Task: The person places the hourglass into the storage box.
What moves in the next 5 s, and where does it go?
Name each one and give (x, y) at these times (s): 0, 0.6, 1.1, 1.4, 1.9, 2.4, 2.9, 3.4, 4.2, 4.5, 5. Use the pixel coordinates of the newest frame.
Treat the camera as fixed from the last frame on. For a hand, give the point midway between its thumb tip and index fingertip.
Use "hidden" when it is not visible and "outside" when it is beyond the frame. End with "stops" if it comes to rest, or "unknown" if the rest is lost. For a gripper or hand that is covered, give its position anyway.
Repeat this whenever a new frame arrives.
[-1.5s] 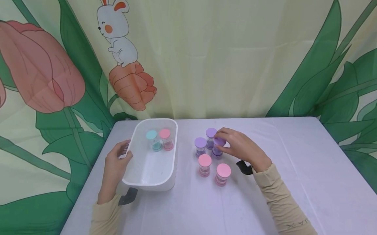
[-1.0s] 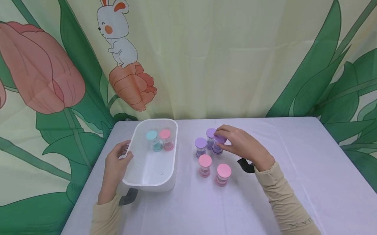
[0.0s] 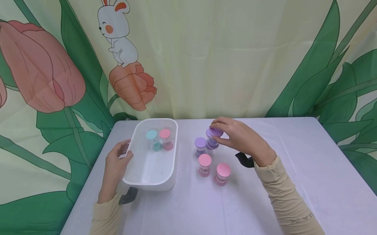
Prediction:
purple hourglass: (214, 137) (208, 132) (200, 131) (196, 131) (187, 133) (179, 133) (174, 132) (167, 133) (158, 135) (155, 137) (152, 140)
right hand: (215, 135) (208, 131) (200, 129) (195, 129) (185, 129) (176, 129) (170, 128) (162, 130) (152, 134) (149, 136) (144, 137)

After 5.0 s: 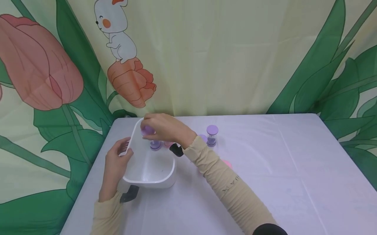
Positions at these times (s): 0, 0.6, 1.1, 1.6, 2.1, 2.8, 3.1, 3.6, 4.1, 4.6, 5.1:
purple hourglass: (152, 138) (149, 139) (148, 143) (148, 146) (148, 148) stops
right hand: (144, 135) (141, 136) (141, 139) (142, 144) (142, 147) (145, 143) (148, 142) (158, 136) (168, 131) (181, 128) (195, 126)

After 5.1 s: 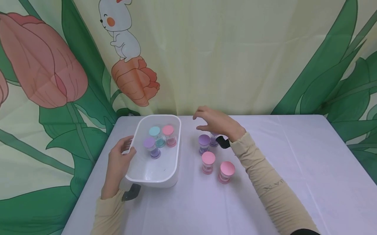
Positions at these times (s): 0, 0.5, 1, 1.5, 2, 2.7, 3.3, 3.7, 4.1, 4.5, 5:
purple hourglass: (214, 139) (214, 139) (214, 139) (214, 139) (217, 136) (215, 127) (210, 124) (208, 121) (202, 120) (194, 121) (193, 119)
right hand: (198, 125) (208, 125) (212, 127) (213, 131) (213, 133) (211, 125) (205, 118) (201, 116) (195, 115) (188, 114) (184, 114)

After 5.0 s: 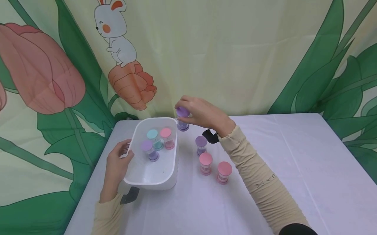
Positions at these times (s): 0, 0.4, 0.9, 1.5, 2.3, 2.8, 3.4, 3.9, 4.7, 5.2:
purple hourglass: (183, 119) (178, 121) (169, 125) (165, 132) (160, 139) (158, 141) (157, 144) (157, 145) stops
right hand: (180, 116) (175, 117) (165, 122) (159, 130) (155, 137) (153, 139) (152, 141) (153, 142) (157, 143) (157, 143)

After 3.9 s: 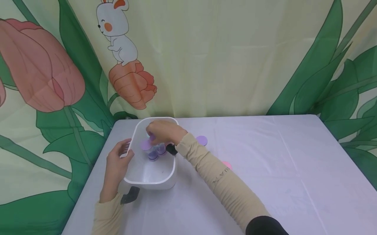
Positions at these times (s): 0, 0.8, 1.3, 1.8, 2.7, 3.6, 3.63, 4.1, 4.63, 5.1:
right hand: (154, 142) (158, 143) (158, 143) (156, 141) (167, 136) (188, 134) (188, 134) (197, 138) (200, 143) (200, 144)

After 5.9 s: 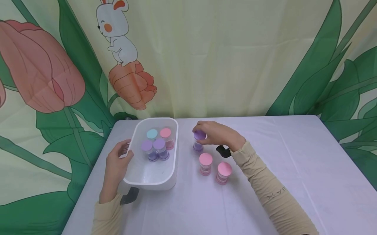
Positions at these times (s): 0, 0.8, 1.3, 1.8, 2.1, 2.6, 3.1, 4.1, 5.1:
purple hourglass: (199, 140) (192, 135) (185, 130) (183, 129) (182, 127) (177, 127) (171, 129) (166, 137) (168, 144)
right hand: (198, 139) (192, 132) (184, 127) (181, 125) (181, 123) (175, 122) (166, 124) (163, 134) (167, 142)

